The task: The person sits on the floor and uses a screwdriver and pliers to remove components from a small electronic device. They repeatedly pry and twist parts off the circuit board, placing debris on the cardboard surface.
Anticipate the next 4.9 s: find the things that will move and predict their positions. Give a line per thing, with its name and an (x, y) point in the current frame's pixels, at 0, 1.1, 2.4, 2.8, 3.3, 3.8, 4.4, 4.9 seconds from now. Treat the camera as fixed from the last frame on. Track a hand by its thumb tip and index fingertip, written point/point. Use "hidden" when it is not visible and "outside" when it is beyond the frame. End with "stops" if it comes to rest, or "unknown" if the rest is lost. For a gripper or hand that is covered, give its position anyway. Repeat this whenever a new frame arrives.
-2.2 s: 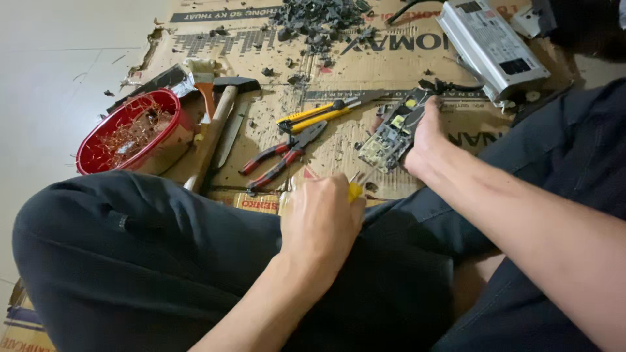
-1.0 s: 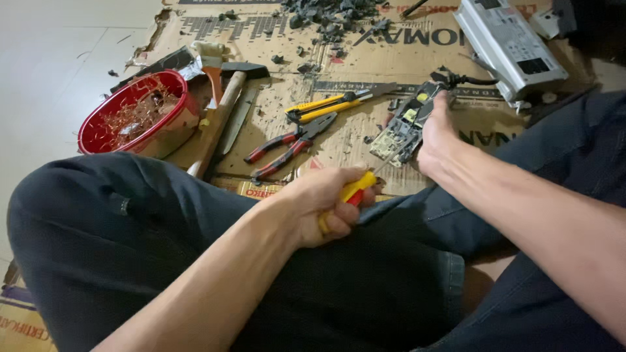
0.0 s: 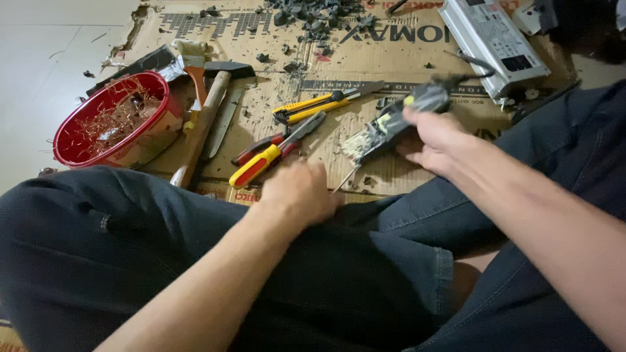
circuit board with dark potting: (395, 124) (390, 140) (383, 140) stops
small wooden-handled screwdriver: (335, 192) hidden hidden (342, 174) (361, 169) (359, 167) (330, 164) (308, 162)
left hand: (339, 198)/(316, 185) (337, 165)/(354, 165) (345, 164)/(353, 161) (343, 171)/(347, 162) (358, 179)/(365, 172) (357, 176)/(369, 170) (348, 159)/(352, 156) (305, 173)/(304, 171)
right hand: (401, 104)/(425, 113) (366, 165)/(371, 126) (367, 163)/(373, 124) (365, 162)/(373, 125) (364, 161)/(374, 126) (362, 160)/(374, 127) (362, 159)/(374, 125) (336, 142)/(338, 140)

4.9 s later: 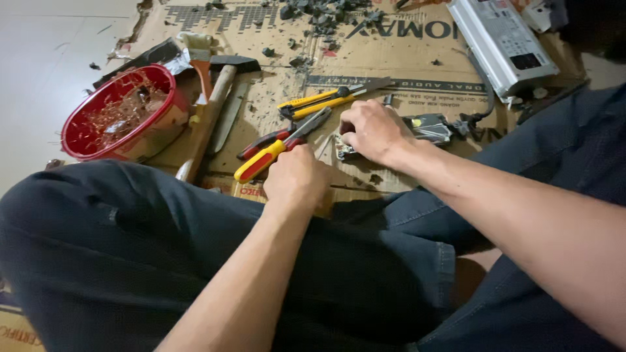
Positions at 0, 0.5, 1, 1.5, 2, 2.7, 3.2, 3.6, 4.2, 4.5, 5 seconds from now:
small wooden-handled screwdriver: (316, 156) (313, 166) (310, 175) (317, 157) (338, 167) hidden hidden hidden hidden hidden (366, 155)
left hand: (313, 167)/(312, 165) (288, 123)/(310, 130) (142, 101)/(172, 111) (319, 180)/(307, 174) (342, 165)/(339, 170) (357, 174)/(349, 184) (356, 163)/(356, 172) (371, 166)/(367, 177) (354, 166)/(355, 170) (351, 163)/(362, 163) (369, 163)/(370, 166)
right hand: (344, 136)/(346, 134) (308, 144)/(305, 139) (377, 146)/(397, 104) (381, 160)/(389, 120) (369, 162)/(380, 124) (368, 167)/(380, 128) (369, 164)/(381, 128) (378, 162)/(384, 128) (370, 162)/(385, 127) (370, 165)/(379, 130) (375, 161)/(384, 129)

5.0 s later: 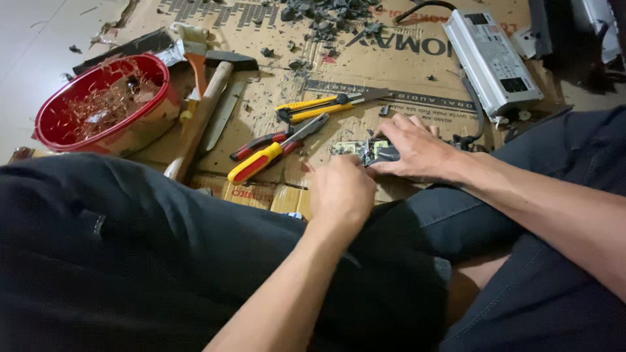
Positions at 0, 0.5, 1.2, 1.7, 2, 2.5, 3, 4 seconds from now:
small wooden-handled screwdriver: (364, 162) hidden hidden (341, 164) (343, 162) (346, 163) (349, 165) hidden
left hand: (366, 171)/(366, 174) (360, 158)/(363, 162) (368, 170)/(356, 173) (341, 159)/(345, 155) (344, 156)/(336, 163) (376, 171)/(376, 181) (335, 162)/(345, 169) (359, 157)/(355, 162)

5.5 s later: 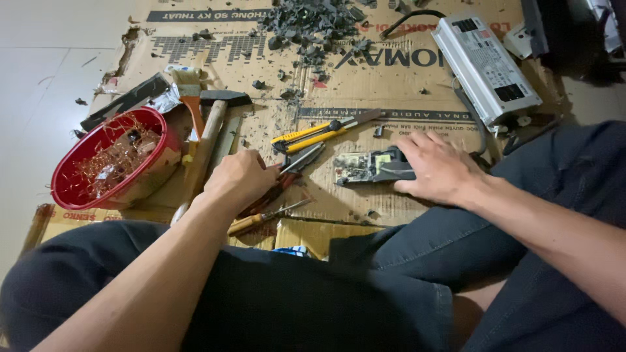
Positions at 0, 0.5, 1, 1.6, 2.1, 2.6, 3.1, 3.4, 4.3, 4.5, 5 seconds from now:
circuit board with dark potting: (385, 165) (385, 165) (385, 165) (393, 169) (392, 179) (394, 175) (393, 173) (394, 172) (398, 161) (399, 157) (397, 173)
yellow and red screwdriver: (281, 170) (267, 184) stops
orange-handled paintbrush: (191, 101) (191, 101) (196, 74) (328, 160) (338, 168) (338, 159) (321, 132) (323, 137) (336, 147) (277, 97) (265, 131)
left hand: (276, 173)/(264, 176) (228, 132)/(208, 127) (211, 116)/(186, 42) (327, 123)/(326, 145) (342, 145)/(336, 161) (344, 147)/(336, 146) (322, 124)/(316, 123) (324, 122)/(317, 131) (322, 127)/(316, 131) (280, 107)/(281, 95) (349, 206)/(349, 172)
right hand: (392, 186)/(395, 146) (398, 185)/(396, 145) (399, 186)/(393, 144) (404, 188)/(402, 149) (401, 193)/(397, 160) (397, 196)/(398, 156) (394, 194)/(407, 161) (385, 195)/(404, 154) (420, 162)/(412, 146) (398, 178)/(411, 140) (410, 191)/(404, 150)

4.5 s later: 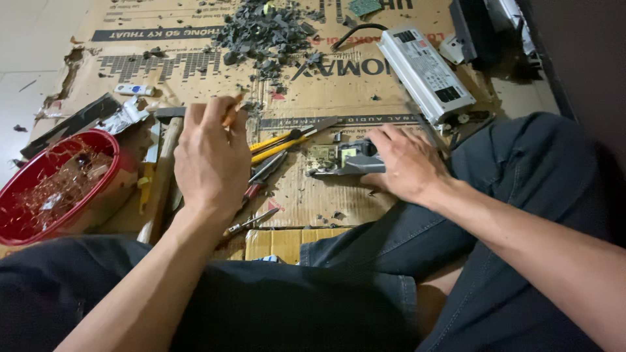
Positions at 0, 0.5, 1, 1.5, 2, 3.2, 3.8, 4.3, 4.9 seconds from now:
circuit board with dark potting: (357, 158) (358, 172) (357, 171) (355, 166) (354, 173) stops
yellow and red screwdriver: (230, 196) (230, 196) (230, 196) (230, 196) (244, 185) hidden (179, 212) stops
orange-handled paintbrush: (233, 110) (220, 155) stops
red and black pliers: (241, 185) (241, 185) (241, 185) (241, 185) (241, 185) (241, 185) (256, 189) (263, 184) (288, 188)
left hand: (234, 119)/(234, 107) (314, 210)/(311, 177) (310, 189)/(309, 190) (306, 180)/(310, 179) (250, 195)/(233, 182) (244, 211)/(227, 181) (257, 201)/(240, 185) (261, 206)/(250, 181) (268, 208)/(268, 186)
right hand: (358, 178)/(366, 141) (371, 189)/(362, 151) (372, 192)/(363, 158) (366, 186)/(362, 150) (364, 181)/(365, 146) (366, 181)/(362, 145) (369, 184)/(366, 150) stops

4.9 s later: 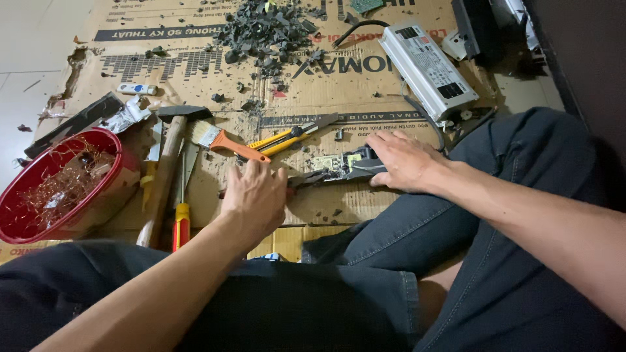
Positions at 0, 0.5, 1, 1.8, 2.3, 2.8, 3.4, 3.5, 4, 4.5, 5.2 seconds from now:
circuit board with dark potting: (360, 164) (360, 164) (360, 164) (360, 164) (360, 164) (360, 164) (360, 164) (347, 173) (356, 176) (358, 176) (363, 176)
small wooden-handled screwdriver: (231, 241) (231, 241) (231, 241) (231, 241) (231, 241) (231, 241) (231, 241) (231, 241) (264, 197) (323, 203) (342, 207)
red and black pliers: (290, 184) (284, 182) (292, 189) (259, 172) (260, 185) stops
left hand: (270, 205)/(270, 184) (286, 206)/(279, 208) (293, 197)/(288, 193) (253, 181)/(247, 174) (300, 181)/(302, 170) (293, 173)/(298, 172) (167, 130)/(167, 131) (266, 181)/(262, 186) (266, 211)/(261, 210) (312, 210)/(313, 212) (321, 215)/(325, 208)
right hand: (373, 184)/(368, 147) (371, 181)/(367, 145) (347, 171)/(340, 160) (332, 212)/(333, 204) (332, 199)/(337, 193) (338, 197)/(330, 181) (349, 172)/(364, 138) (342, 176)/(358, 142) (354, 197)/(356, 156) (351, 198)/(360, 160) (352, 201)/(362, 160)

